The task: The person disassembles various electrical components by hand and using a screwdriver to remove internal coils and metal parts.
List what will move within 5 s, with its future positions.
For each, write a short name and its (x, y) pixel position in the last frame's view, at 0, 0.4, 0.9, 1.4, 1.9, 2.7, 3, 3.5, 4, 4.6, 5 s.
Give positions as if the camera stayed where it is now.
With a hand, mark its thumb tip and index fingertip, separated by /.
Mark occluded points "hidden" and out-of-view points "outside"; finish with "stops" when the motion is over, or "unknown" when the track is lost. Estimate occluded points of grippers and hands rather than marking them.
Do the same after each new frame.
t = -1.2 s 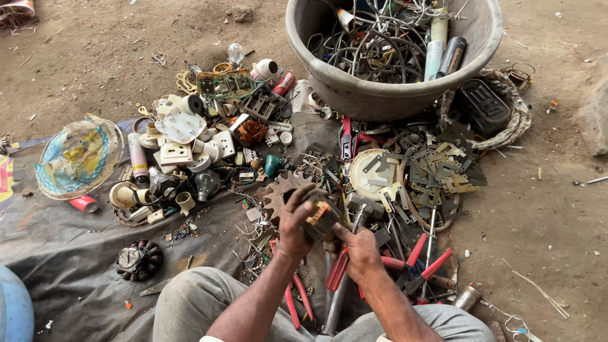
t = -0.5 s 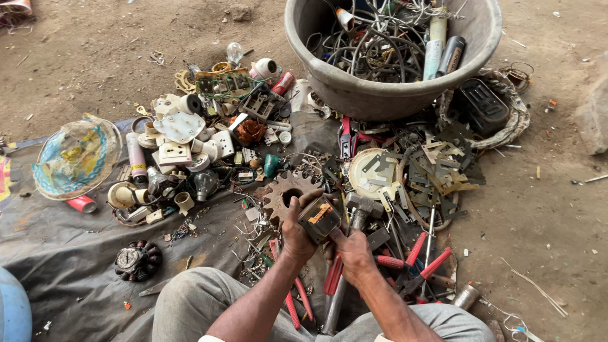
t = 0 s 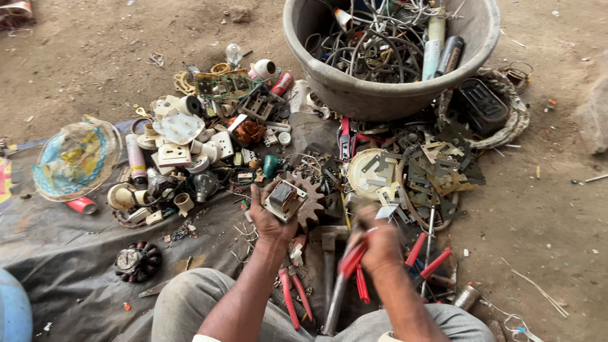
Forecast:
small transformer with copper coil: (283, 199) (316, 216) (322, 218) (318, 219) (314, 211) (345, 222) (346, 222) (393, 202) (338, 217) (316, 226) (321, 220)
red-handled screwdriver: (353, 257) (334, 268) (335, 269) (343, 272) (340, 270) (373, 265) (378, 261) (386, 253) (347, 265) (341, 273) hidden
left hand: (251, 188)/(277, 181) (289, 195)/(314, 192) (303, 199)/(317, 193) (293, 195)/(305, 193) (298, 193)/(313, 185) (325, 203)/(330, 202) (333, 216)/(334, 207) (352, 160)/(387, 163) (323, 200)/(339, 188) (280, 200)/(302, 200) (294, 201)/(313, 195)
right hand: (364, 209)/(356, 212) (330, 223)/(326, 232) (333, 225)/(327, 233) (333, 226)/(329, 234) (334, 220)/(332, 226) (355, 221)/(352, 227) (357, 222)/(361, 230) (406, 211)/(399, 207) (343, 221)/(336, 225) (334, 229)/(329, 236) (314, 244)/(331, 213)

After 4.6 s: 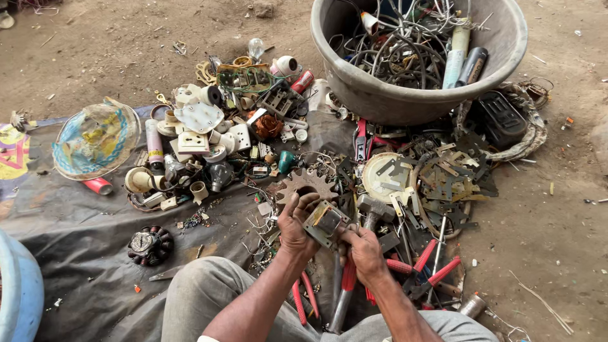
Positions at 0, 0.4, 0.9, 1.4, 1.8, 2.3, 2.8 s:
small transformer with copper coil: (327, 223) (332, 218) (342, 232) (352, 212) (333, 211) (331, 211) (336, 234)
left hand: (294, 195)/(315, 197) (308, 197)/(326, 193) (342, 211)/(320, 204) (268, 173)/(280, 180) (288, 181)/(296, 186) (293, 185)/(304, 191) (321, 209)/(328, 205)
right hand: (344, 228)/(339, 235) (325, 240)/(343, 212) (338, 248)/(342, 215) (347, 232)/(357, 218) (327, 228)/(343, 210) (326, 223)/(339, 213) (335, 251)/(354, 234)

